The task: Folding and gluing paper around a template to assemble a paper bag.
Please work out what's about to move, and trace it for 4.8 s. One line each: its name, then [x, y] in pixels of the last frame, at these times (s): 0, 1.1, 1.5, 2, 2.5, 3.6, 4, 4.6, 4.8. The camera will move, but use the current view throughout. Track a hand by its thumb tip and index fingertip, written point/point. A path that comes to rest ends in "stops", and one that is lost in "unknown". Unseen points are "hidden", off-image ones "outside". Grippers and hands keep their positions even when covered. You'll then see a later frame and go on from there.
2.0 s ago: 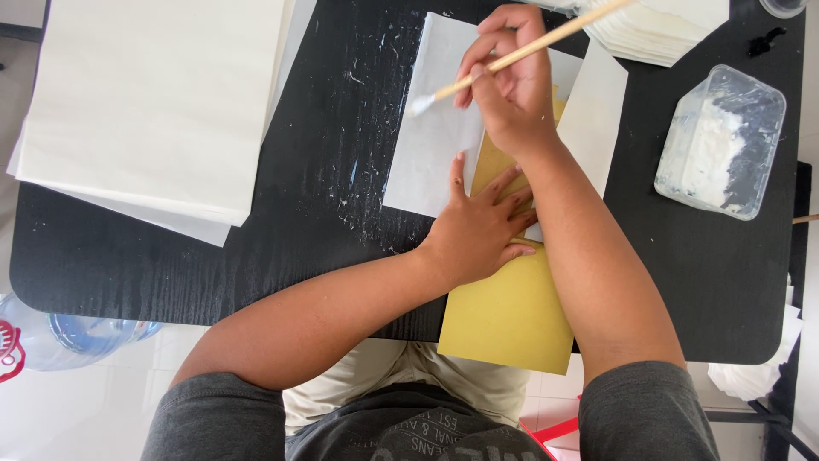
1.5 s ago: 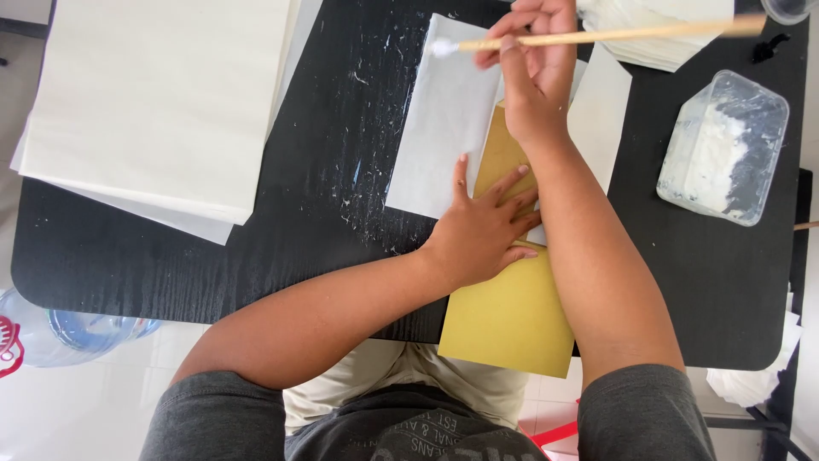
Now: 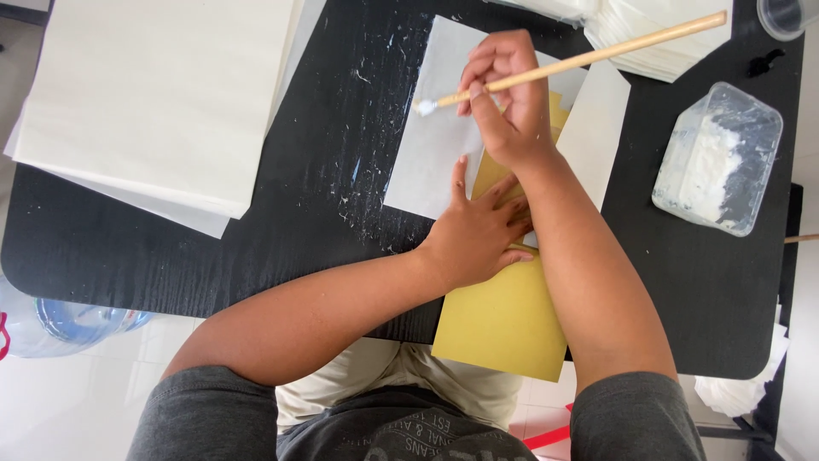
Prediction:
long wooden glue brush: [566, 65] [506, 64] [568, 54] [528, 75] hidden outside [684, 99] [543, 87] [560, 83]
right hand: [471, 80]/[477, 60] [455, 85]/[460, 71] [475, 76]/[483, 55] [466, 96]/[472, 67] unknown

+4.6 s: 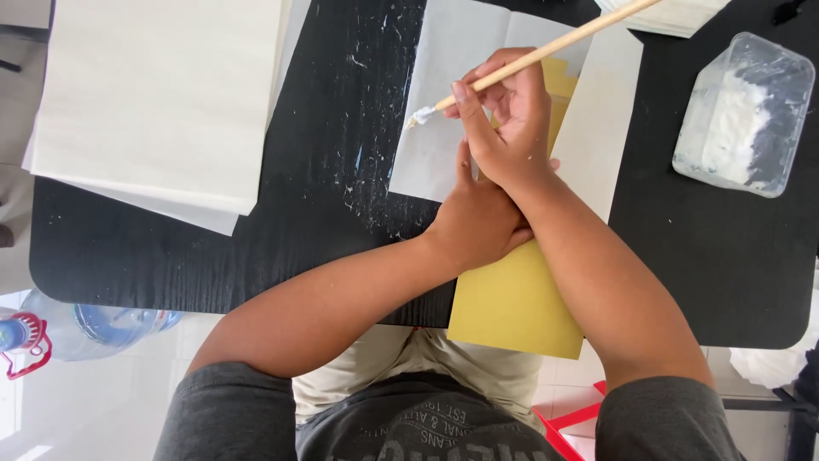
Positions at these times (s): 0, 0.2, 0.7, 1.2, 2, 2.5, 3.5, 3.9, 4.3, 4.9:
long wooden glue brush: [540, 54] [558, 48] [572, 74] [521, 54] [552, 77] [541, 75] [497, 81] [503, 74] [514, 80] [548, 72]
left hand: [543, 230]/[556, 170] [542, 227]/[557, 169] [544, 227]/[556, 168] [545, 226]/[559, 169] [548, 226]/[566, 175] [548, 227]/[561, 173] [546, 226]/[563, 178] [546, 221]/[566, 176] [547, 228]/[566, 181] [545, 231]/[566, 185]
right hand: [459, 90]/[480, 80] [459, 87]/[479, 77] [462, 94]/[476, 84] [451, 93]/[471, 81] [444, 133]/[456, 116] [447, 122]/[461, 104] [429, 140]/[437, 120] [425, 134]/[440, 121] [439, 123]/[457, 115] [450, 120]/[464, 108]

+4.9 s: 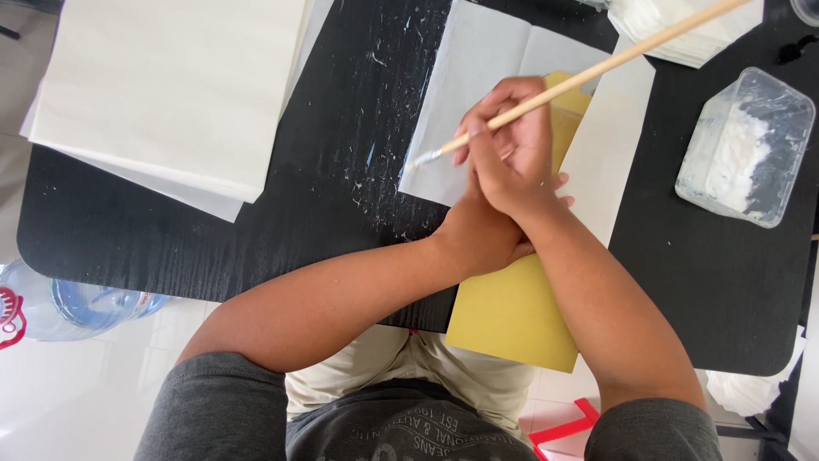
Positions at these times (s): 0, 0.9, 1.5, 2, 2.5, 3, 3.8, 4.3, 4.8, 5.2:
long wooden glue brush: [573, 82] [586, 72] [521, 89] [808, 141] outside [774, 145] stops
left hand: [547, 242]/[571, 198] [544, 239]/[551, 201] [550, 239]/[547, 199] [542, 246]/[571, 199] [540, 246]/[569, 200] [539, 245]/[566, 200] [539, 247]/[567, 200] [540, 246]/[560, 193] [540, 249]/[553, 191] [567, 146]/[538, 142]
right hand: [469, 121]/[484, 110] [487, 71]/[495, 62] [443, 150]/[446, 133] outside outside [760, 146]/[794, 107] [602, 128]/[632, 82] [585, 119]/[612, 73] [576, 116]/[615, 71] [573, 113]/[614, 71]

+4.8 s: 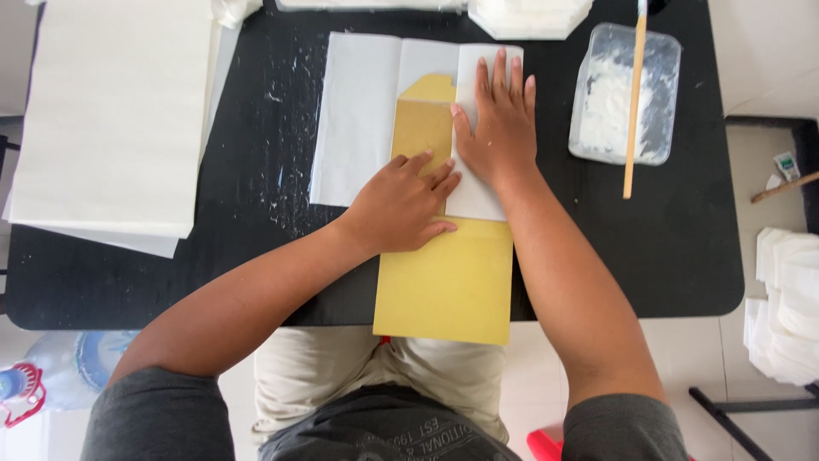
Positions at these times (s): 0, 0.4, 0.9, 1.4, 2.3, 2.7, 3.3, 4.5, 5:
white paper sheet: [386, 124] [386, 124] [382, 123] [386, 120] [378, 126] [413, 115] [445, 125] [454, 128] [460, 125]
left hand: [456, 229]/[452, 174] [441, 130]/[422, 134] [396, 40]/[384, 30] [351, 43]/[345, 9] [396, 204]/[382, 166] [397, 192]/[403, 144] [411, 189]/[421, 139] [450, 230]/[458, 180] [467, 229]/[471, 173]
right hand: [457, 105]/[483, 59] [455, 102]/[484, 60] [454, 103]/[482, 59] [455, 102]/[481, 58] [463, 100]/[482, 59] [476, 99]/[483, 58] [481, 98]/[484, 54] [489, 94]/[503, 45] [490, 97]/[500, 59]

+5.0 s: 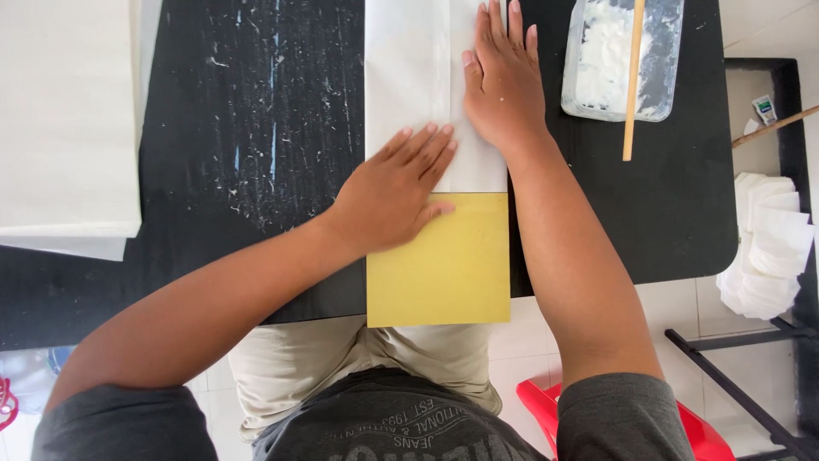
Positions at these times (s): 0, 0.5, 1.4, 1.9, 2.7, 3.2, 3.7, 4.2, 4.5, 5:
white paper sheet: [436, 87] [436, 87] [436, 87] [436, 87] [436, 87] [436, 87] [363, 78] stops
yellow cardboard template: [438, 250] [438, 250] [438, 250] [438, 250] [438, 250] [438, 250] [384, 242] [362, 229] [374, 238] [374, 238]
left hand: [454, 208]/[456, 145] [448, 165]/[451, 107] [470, 52]/outside [466, 78]/[461, 3] [360, 206]/[340, 134] [353, 202]/[340, 127] [352, 186]/[338, 118] [397, 57]/[384, 2] [395, 121]/[383, 56] [390, 37]/outside
right hand: [472, 54]/[481, 6] [472, 55]/[481, 8] [471, 53]/[480, 7] [473, 54]/[481, 6] [407, 104]/[406, 57] [415, 132]/[422, 82] [409, 135]/[425, 79] [404, 122]/[418, 64] [404, 118]/[416, 60] [410, 118]/[417, 60]

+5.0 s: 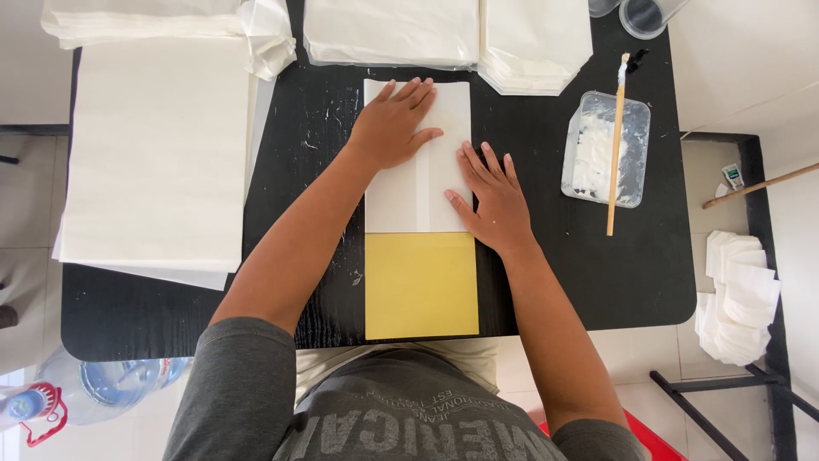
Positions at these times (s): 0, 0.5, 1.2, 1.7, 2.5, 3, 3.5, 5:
left hand: [438, 133]/[431, 90] [435, 259]/[432, 206] [440, 143]/[430, 95] [443, 233]/[440, 179] [439, 212]/[434, 157] [418, 228]/[417, 202] [398, 151]/[394, 133] [387, 138]/[380, 127]
right hand: [451, 193]/[458, 152] [460, 188]/[459, 155] [465, 189]/[459, 157] [464, 188]/[457, 156] [463, 189]/[458, 156] [458, 183]/[459, 154] [440, 145]/[440, 134] [449, 138]/[458, 130]

